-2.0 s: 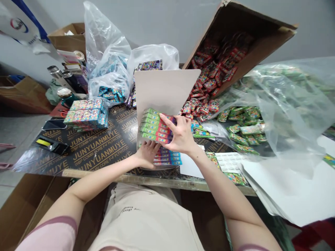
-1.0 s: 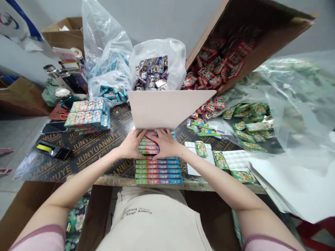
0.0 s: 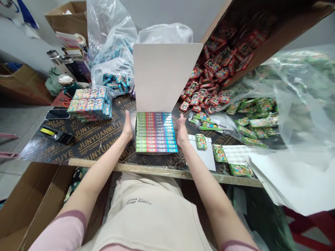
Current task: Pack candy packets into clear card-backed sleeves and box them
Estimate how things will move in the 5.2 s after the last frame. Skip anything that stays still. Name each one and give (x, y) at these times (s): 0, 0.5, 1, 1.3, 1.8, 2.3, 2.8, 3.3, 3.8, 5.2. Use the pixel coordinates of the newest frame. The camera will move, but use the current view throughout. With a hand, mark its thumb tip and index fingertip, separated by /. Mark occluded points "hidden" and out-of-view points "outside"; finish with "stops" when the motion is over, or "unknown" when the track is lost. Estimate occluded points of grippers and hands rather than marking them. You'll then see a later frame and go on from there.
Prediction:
green printed display box: (156, 127) (155, 140) (157, 132) (153, 131) (151, 130) (133, 148) (126, 144) (126, 144) (126, 144) (134, 142)
left hand: (125, 110)/(133, 105) (142, 163)/(144, 137) (141, 151)/(143, 136) (137, 151)/(138, 139) (147, 154)/(149, 137) (125, 164)/(106, 144) (67, 139)/(60, 139) (67, 139)/(62, 140) (63, 144)/(50, 144) (127, 172)/(131, 158)
right hand: (185, 120)/(180, 111) (171, 163)/(180, 167) (174, 153)/(176, 154) (170, 152)/(170, 156) (160, 152)/(161, 137) (144, 155)/(157, 130) (54, 135)/(59, 135) (64, 137)/(66, 140) (71, 133)/(74, 135) (130, 172)/(132, 178)

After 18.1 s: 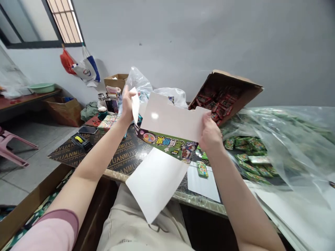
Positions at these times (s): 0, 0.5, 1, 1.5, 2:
green printed display box: (166, 143) (160, 170) (156, 165) (154, 170) (155, 171)
left hand: (139, 89)/(133, 80) (143, 144)/(150, 140) (145, 158)/(136, 144) (140, 152)/(140, 152) (144, 150)/(144, 152)
right hand: (204, 111)/(193, 113) (172, 160)/(172, 164) (182, 145)/(187, 135) (162, 148)/(160, 149) (156, 149)/(154, 148)

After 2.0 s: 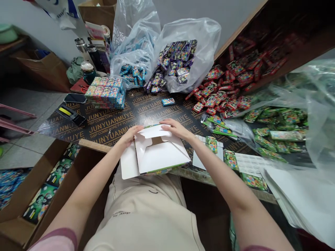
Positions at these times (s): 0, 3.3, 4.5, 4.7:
green printed display box: (158, 149) (168, 121) stops
stack of sleeved candy packs: (104, 95) (113, 108) (119, 122) (160, 97)
left hand: (145, 128)/(145, 128) (104, 108)/(106, 109) (115, 133)/(115, 107) (144, 108)/(145, 104)
right hand: (161, 126)/(158, 124) (121, 107)/(129, 104) (124, 136)/(123, 111) (155, 118)/(172, 86)

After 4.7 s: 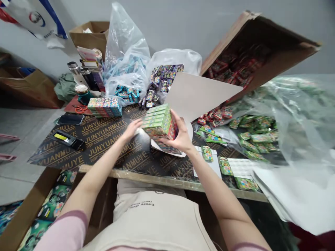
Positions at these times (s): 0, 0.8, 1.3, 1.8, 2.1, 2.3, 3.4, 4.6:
green printed display box: (181, 125) (181, 125) (181, 125) (181, 125) (181, 125) (181, 125) (167, 136) (173, 138)
stack of sleeved candy packs: (160, 123) (165, 145) (167, 148) stops
stack of sleeved candy packs: (105, 106) (105, 106) (106, 106) (108, 128) (109, 143) (111, 148) (167, 126) (167, 134)
left hand: (143, 128)/(142, 123) (101, 112)/(101, 111) (103, 99)/(101, 107) (102, 125)/(103, 125) (104, 155)/(94, 134) (109, 162)/(97, 137) (148, 135)/(149, 139) (156, 143)/(161, 124)
right hand: (157, 141)/(169, 111) (156, 159)/(151, 134) unknown

